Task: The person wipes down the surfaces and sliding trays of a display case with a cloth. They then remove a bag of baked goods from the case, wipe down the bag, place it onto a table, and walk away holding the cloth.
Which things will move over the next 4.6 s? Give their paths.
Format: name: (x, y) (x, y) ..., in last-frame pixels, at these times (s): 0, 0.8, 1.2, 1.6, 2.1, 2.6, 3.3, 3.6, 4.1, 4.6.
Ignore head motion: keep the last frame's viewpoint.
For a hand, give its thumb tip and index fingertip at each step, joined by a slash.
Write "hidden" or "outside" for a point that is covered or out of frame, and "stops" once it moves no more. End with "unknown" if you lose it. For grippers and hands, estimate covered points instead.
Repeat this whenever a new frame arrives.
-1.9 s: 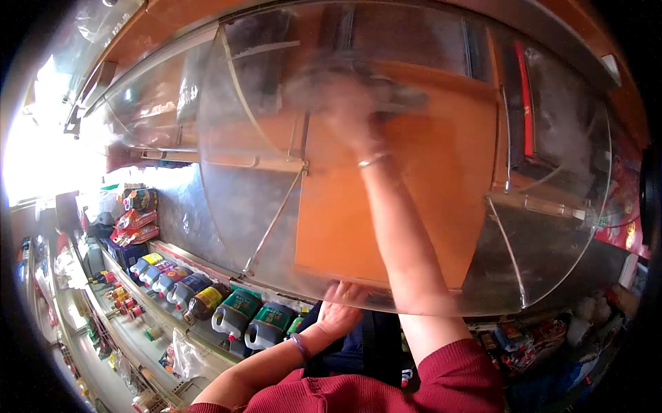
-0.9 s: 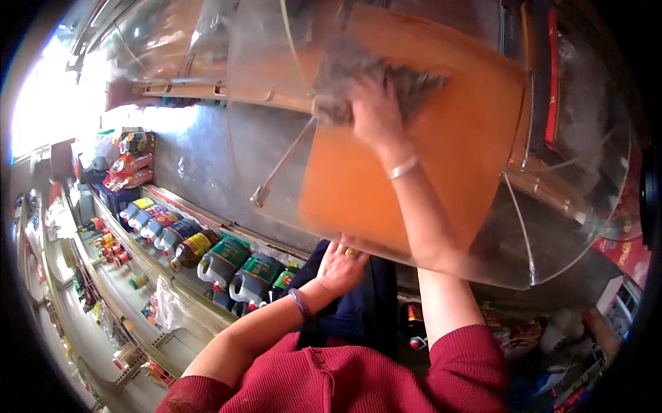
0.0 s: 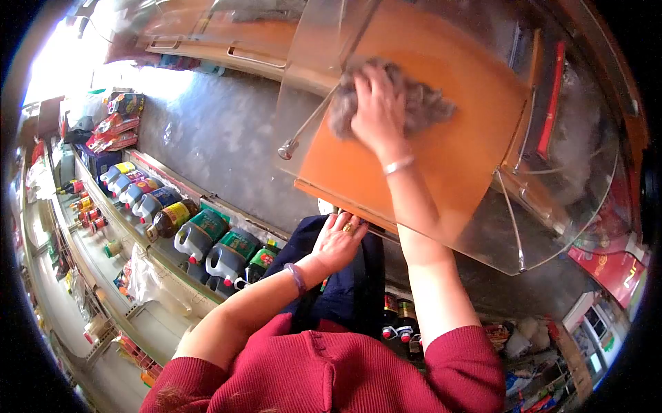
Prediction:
grey cleaning cloth: (391, 98) (371, 133) (352, 162) (346, 154) (342, 157) (358, 144) (358, 152) (355, 149) (363, 147) (467, 150)
right hand: (360, 96)/(358, 78) (341, 139)/(339, 113) (326, 176)/(314, 157) (319, 169)/(309, 150) (313, 170)/(303, 149) (325, 148)/(318, 123) (327, 163)/(324, 135) (330, 155)/(326, 129) (331, 155)/(325, 131) (465, 157)/(478, 135)

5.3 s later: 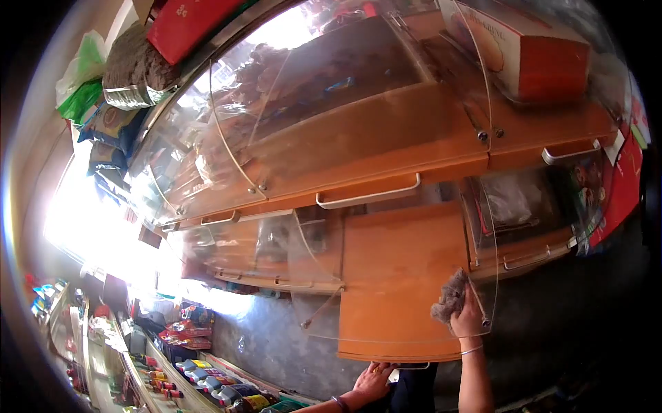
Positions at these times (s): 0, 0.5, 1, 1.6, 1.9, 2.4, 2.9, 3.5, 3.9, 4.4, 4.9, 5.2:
grey cleaning cloth: (450, 297) (452, 300) (451, 328) (439, 336) (387, 336) (397, 337) (480, 352) (355, 347) (389, 360) (513, 350) (413, 358) (360, 353)
left hand: (387, 382)/(394, 364) (388, 383)/(394, 364) (388, 382)/(395, 365) (388, 383)/(395, 365) (389, 383)/(393, 369) (383, 382)/(389, 365) (382, 383)/(392, 363) (389, 385)/(389, 368) (380, 385)/(386, 369) (376, 383)/(387, 366) (378, 384)/(384, 368) (380, 389)/(385, 377)
right hand: (457, 309)/(467, 283) (457, 308)/(465, 287) (457, 337)/(464, 318) (448, 338)/(448, 330) (378, 337)/(377, 328) (393, 346)/(388, 343) (495, 355)/(492, 337) (331, 351)/(332, 349) (400, 356)/(392, 351) (518, 350)/(525, 334) (428, 362)/(419, 349) (362, 354)/(355, 344)

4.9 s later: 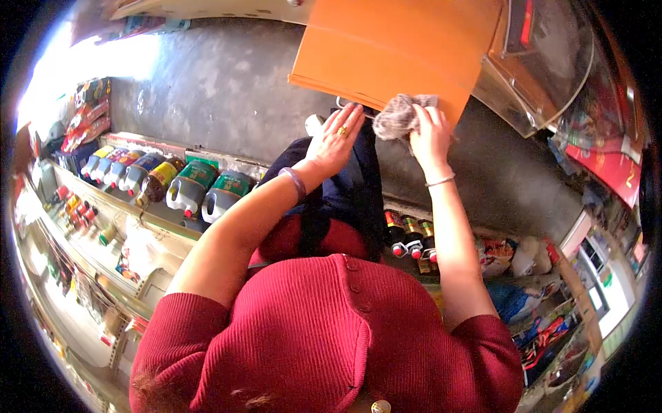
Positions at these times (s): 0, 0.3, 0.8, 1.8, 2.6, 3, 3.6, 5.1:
grey cleaning cloth: (401, 116) (332, 86) (301, 86) (433, 129) outside outside outside (483, 59)
left hand: (347, 139)/(359, 117) (348, 147)/(356, 131) (348, 120)/(350, 106) (342, 124)/(347, 103) (347, 105)/(352, 104) (344, 109)/(344, 107) (357, 111)/(358, 107) (343, 114)/(345, 111)
right hand: (417, 129)/(415, 106) (335, 87)/(328, 70) (308, 84)/(309, 66) (442, 125)/(451, 108) outside outside outside (467, 71)/(477, 62)

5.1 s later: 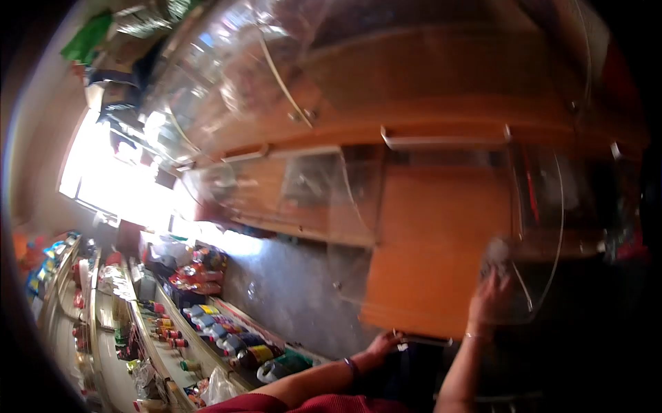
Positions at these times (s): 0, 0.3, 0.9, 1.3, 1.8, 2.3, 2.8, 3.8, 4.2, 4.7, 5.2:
grey cleaning cloth: (496, 260) (401, 270) (483, 251) (481, 266) (481, 261) (508, 301) (485, 216) (402, 229) (407, 312) (473, 160) (468, 139)
right hand: (485, 279)/(493, 266) (393, 285)/(392, 272) (480, 281)/(486, 263) (478, 288)/(489, 268) (479, 283)/(491, 264) (496, 326)/(513, 307) (466, 232)/(488, 219) (391, 244)/(391, 235) (414, 324)/(411, 319) (464, 167)/(483, 154) (454, 139)/(456, 139)

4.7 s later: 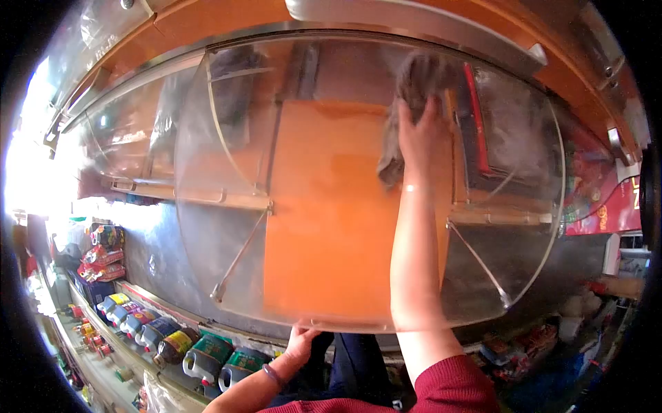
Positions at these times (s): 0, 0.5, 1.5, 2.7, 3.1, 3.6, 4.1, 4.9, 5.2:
grey cleaning cloth: (416, 98) (399, 77) (405, 59) (406, 64) (378, 69) hidden hidden (391, 66) (391, 66)
clear and orange bag of small cakes: hidden (340, 21) (340, 21) (340, 21) (340, 21) (340, 21) (340, 21) (344, 28) (330, 111)
left hand: (321, 327)/(323, 320) (321, 326)/(322, 318) (323, 319)/(319, 310) (312, 312)/(320, 294) (301, 292)/(303, 290) (318, 281)/(309, 259) (318, 270)/(312, 256) (312, 266)/(310, 253) (309, 262)/(309, 254)
right hand: (402, 104)/(429, 93) (383, 73)/(384, 74) (392, 47)/(393, 43) (426, 73)/(437, 60) (382, 66)/(377, 54) (370, 39)/(370, 25) (363, 41)/(378, 22) outside (407, 62)/(391, 51)

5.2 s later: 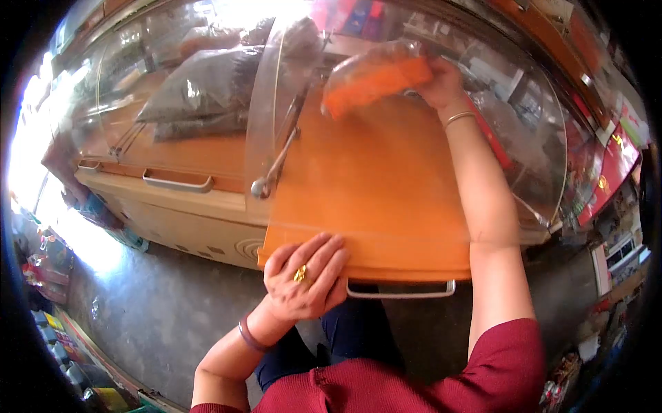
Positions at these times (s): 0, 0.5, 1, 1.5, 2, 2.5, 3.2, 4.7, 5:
grey cleaning cloth: (407, 85) (407, 85) (407, 84) (402, 86) (322, 66) (351, 68) (399, 77) (402, 80) (326, 77)
clear and orange bag of small cakes: (376, 76) (364, 188) stops
left hand: (338, 269)/(342, 249) (336, 269)/(343, 252) (334, 274)/(339, 259) (344, 337)/(355, 322) (345, 329)/(339, 306) (335, 312)/(337, 295) (341, 302)/(344, 289) (333, 298)/(342, 284) (330, 327)/(338, 310)
right hand: (433, 58)/(420, 51) (428, 82)/(430, 75) (409, 91)/(420, 78) (389, 73)/(399, 62) (328, 82)/(324, 79) (384, 66)/(387, 62) (394, 70)/(400, 66) (407, 76)/(412, 73) (323, 78)/(318, 72)

